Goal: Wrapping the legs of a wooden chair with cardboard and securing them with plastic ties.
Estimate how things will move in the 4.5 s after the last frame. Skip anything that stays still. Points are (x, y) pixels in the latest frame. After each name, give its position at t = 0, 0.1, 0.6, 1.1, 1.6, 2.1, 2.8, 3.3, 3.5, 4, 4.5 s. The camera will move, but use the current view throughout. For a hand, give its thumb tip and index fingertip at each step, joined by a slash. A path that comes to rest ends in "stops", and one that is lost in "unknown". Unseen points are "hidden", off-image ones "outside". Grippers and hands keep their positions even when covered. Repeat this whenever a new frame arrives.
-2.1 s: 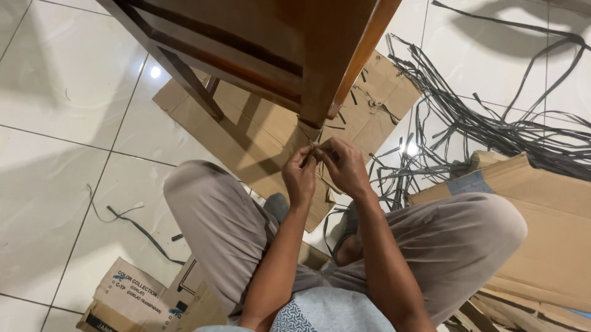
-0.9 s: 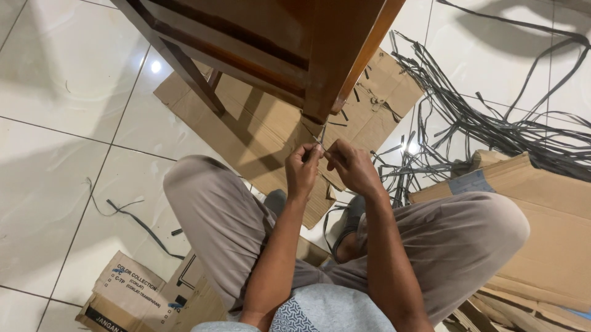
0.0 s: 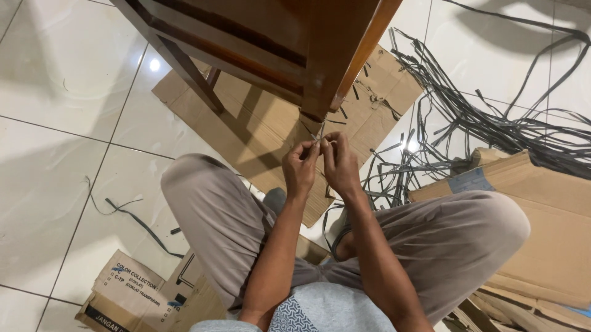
black plastic tie: (319, 136) (319, 136) (318, 138) (317, 135) (316, 132) stops
left hand: (319, 144)/(320, 144) (318, 145)/(319, 144) (310, 149)/(309, 149) (296, 134)/(307, 135) (306, 132)/(310, 136) (315, 145)/(312, 134) (306, 138)/(302, 140) (299, 135)/(299, 136) (298, 139)/(299, 141) (304, 144)/(307, 142) (303, 142)/(305, 144)
right hand: (324, 142)/(324, 137) (324, 142)/(323, 138) (321, 145)/(318, 142) (319, 142)/(319, 142) (317, 137)/(319, 135) (318, 140)/(317, 136) (329, 126)/(333, 125) (329, 123)/(330, 126) (329, 130)/(325, 131) (332, 138)/(326, 138) (332, 133)/(329, 131)

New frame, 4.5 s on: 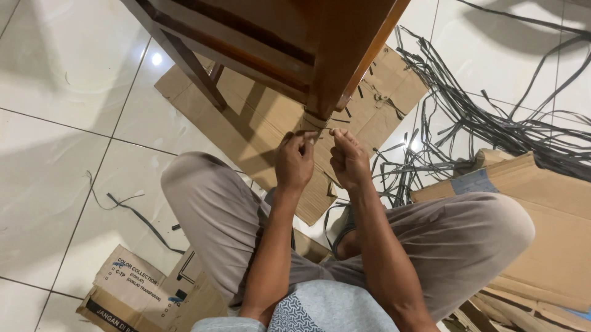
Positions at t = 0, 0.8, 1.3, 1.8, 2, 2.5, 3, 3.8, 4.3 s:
left hand: (308, 142)/(310, 144) (319, 143)/(316, 141) (317, 136)/(314, 137) (316, 135)/(314, 135) (316, 133)/(314, 134) stops
right hand: (336, 133)/(333, 131) (321, 143)/(318, 135) (322, 139)/(318, 134) (324, 141)/(320, 135) (326, 139)/(320, 137) (326, 132)/(327, 132) (323, 135)/(322, 131) (325, 131)/(320, 132) (326, 130)/(321, 135)

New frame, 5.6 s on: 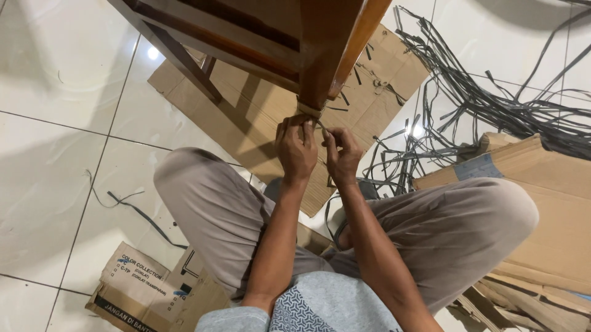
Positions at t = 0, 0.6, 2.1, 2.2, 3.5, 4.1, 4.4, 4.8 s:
black plastic tie: hidden hidden hidden hidden (346, 164) (364, 195) (368, 196) (361, 165)
left hand: (309, 119)/(310, 119) (314, 121)/(312, 119) (322, 125)/(311, 129) (321, 128)/(312, 133) (340, 163)/(339, 166) (356, 180)/(354, 178) (359, 179)/(359, 172) (359, 151)/(348, 140)
right hand: (325, 131)/(324, 132) (323, 134)/(322, 136) (322, 150)/(321, 153) (324, 152)/(324, 155) (348, 168)/(345, 163) (386, 199)/(389, 201) (388, 210)/(392, 211) (367, 169)/(363, 167)

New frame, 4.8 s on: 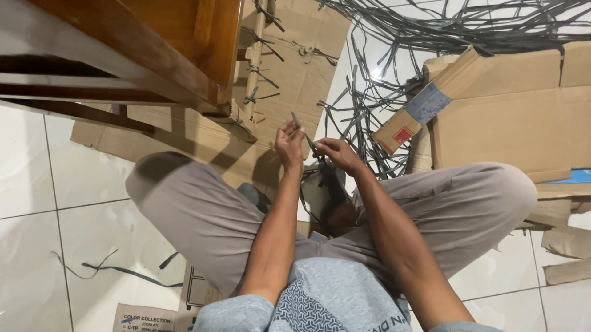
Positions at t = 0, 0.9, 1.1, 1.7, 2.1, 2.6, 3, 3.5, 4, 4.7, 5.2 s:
black plastic tie: (310, 143) (315, 135) (304, 149) (274, 121) (235, 100) (218, 113) (246, 110) (250, 133) (249, 136) (252, 135) (240, 135)
left hand: (303, 129)/(290, 121) (261, 125)/(261, 129) (271, 123)/(273, 125) (247, 133)/(249, 137) (214, 107)/(220, 107) (206, 120)/(209, 119) (232, 136)/(234, 138) (244, 137)/(247, 142) (249, 136)/(252, 143) (256, 148)/(256, 141) (239, 143)/(241, 141)
right hand: (316, 146)/(313, 144) (355, 121)/(358, 123) (326, 126)/(327, 118) (301, 117)/(299, 118) (249, 95)/(259, 100) (244, 102)/(256, 110) (262, 111)/(264, 118) (254, 137)/(259, 141) (261, 152)/(259, 152) (248, 135)/(250, 131) (244, 138)/(240, 137)

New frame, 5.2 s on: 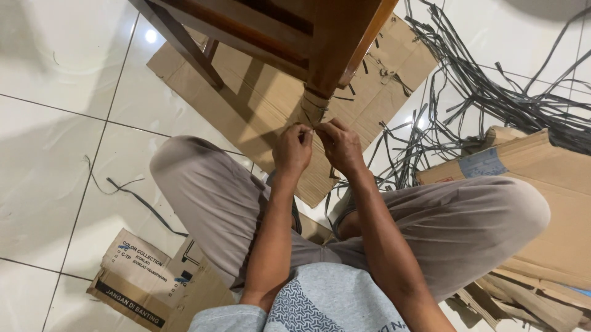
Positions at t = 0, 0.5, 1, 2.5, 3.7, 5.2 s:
left hand: (309, 134)/(309, 133) (302, 123)/(309, 123) (308, 121)/(311, 123) (304, 129)/(303, 128) (308, 137)/(318, 132) (311, 129)/(311, 134)
right hand: (319, 131)/(316, 129) (319, 128)/(318, 127) (317, 129)/(320, 124) (330, 122)/(333, 121) (329, 122)/(332, 122) (318, 131)/(316, 128)

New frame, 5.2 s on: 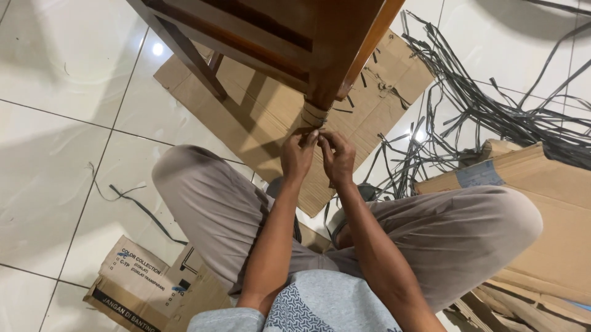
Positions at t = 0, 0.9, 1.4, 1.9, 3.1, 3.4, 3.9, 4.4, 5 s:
left hand: (313, 134)/(313, 139) (316, 131)/(315, 136) (315, 132)/(316, 131) (312, 130)/(314, 132) (313, 126)/(310, 124) (315, 125)/(312, 122) (320, 125)/(316, 124) (343, 142)/(340, 147) (355, 180)/(353, 180)
right hand: (320, 136)/(318, 133) (324, 134)/(327, 133) (322, 135)/(322, 131) (317, 135)/(317, 128) (319, 134)/(320, 133) (320, 134)/(321, 136) (319, 139)/(320, 140) (338, 154)/(336, 151) (364, 172)/(366, 168)

